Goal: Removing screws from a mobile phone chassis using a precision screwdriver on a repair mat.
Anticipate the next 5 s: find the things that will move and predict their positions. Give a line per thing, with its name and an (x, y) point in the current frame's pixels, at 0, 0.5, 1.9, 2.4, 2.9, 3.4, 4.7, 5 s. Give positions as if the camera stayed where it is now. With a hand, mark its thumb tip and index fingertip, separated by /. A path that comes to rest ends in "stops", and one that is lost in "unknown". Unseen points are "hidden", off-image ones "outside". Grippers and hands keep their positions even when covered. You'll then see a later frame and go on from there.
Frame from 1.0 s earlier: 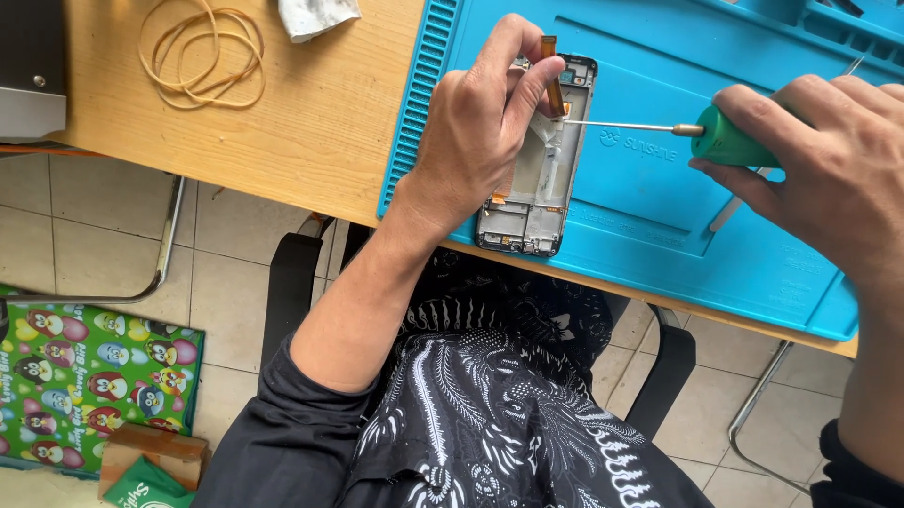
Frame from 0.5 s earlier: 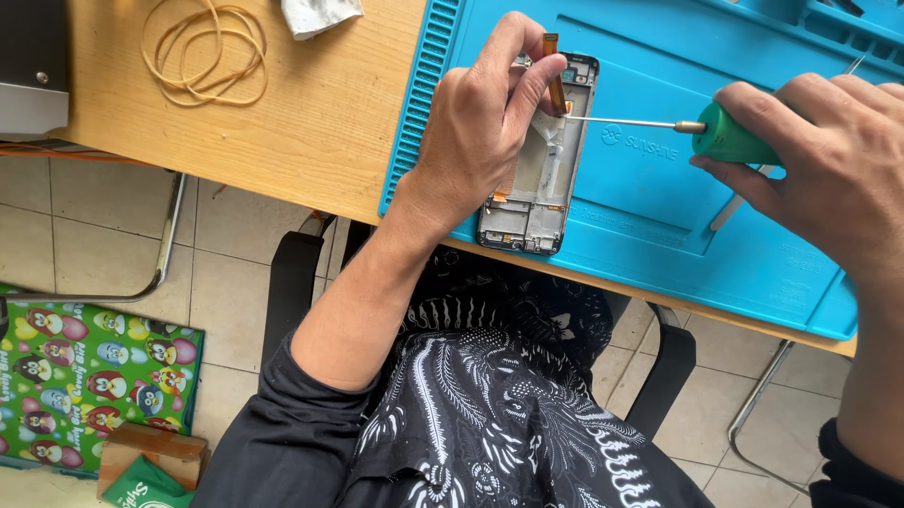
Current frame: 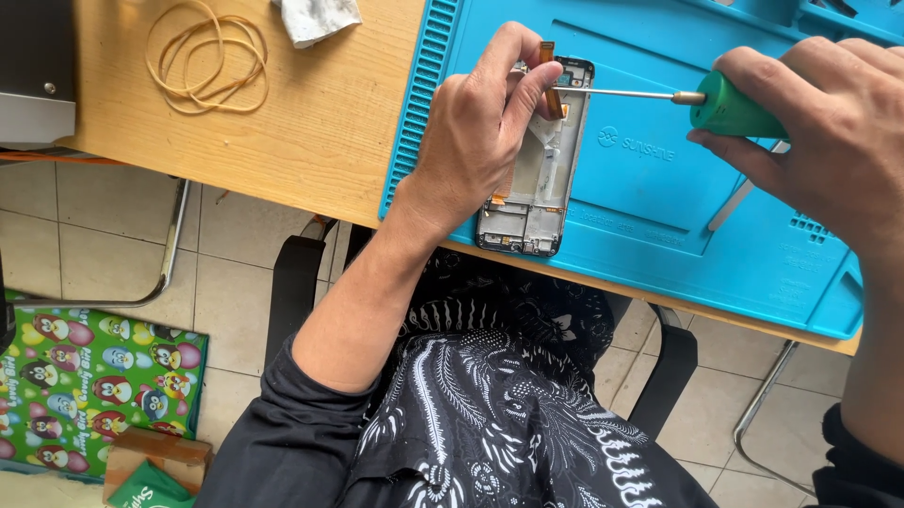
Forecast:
green-handled electric screwdriver tool: (723, 104) (721, 102) (720, 115) (721, 116) (729, 111) (733, 256) (770, 263) (719, 226)
left hand: (560, 73)/(543, 75) (559, 70)/(545, 75) (552, 58)/(537, 63) (555, 59)/(538, 65) (556, 61)/(539, 66) (601, 248)/(603, 217) (344, 201)/(342, 206) (562, 216)/(546, 231)
right hand: (693, 140)/(727, 67) (691, 138)/(723, 63) (694, 155)/(719, 76) (695, 154)/(719, 78) (700, 148)/(727, 73) (686, 287)/(718, 217) (734, 287)/(787, 234) (688, 244)/(725, 186)

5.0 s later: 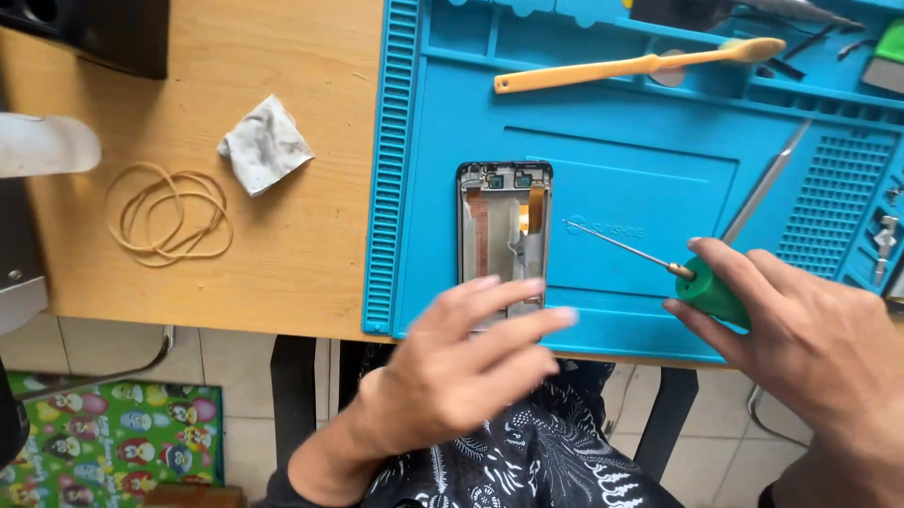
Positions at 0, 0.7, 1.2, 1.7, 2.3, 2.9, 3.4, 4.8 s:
green-handled electric screwdriver tool: (705, 288) (691, 274) (695, 274) (694, 272) (726, 367) outside (684, 427) (746, 483)
phone chassis with orange flex cable: (504, 244) (508, 240) (510, 243) (513, 245) (512, 246) (512, 246) (512, 246) (521, 265)
left hand: (544, 351)/(530, 359) (516, 276)/(511, 303) (518, 277)/(512, 303) (517, 277)/(512, 305) (554, 334)/(561, 326) outside (306, 298)/(299, 306) (484, 261)/(567, 239)
right hand: (676, 305)/(706, 247) (674, 303)/(679, 235) (678, 304)/(681, 236) (673, 301)/(682, 234) (695, 388)/(710, 312) outside/(664, 469) (655, 434)/(682, 389) (790, 505)/(750, 438)

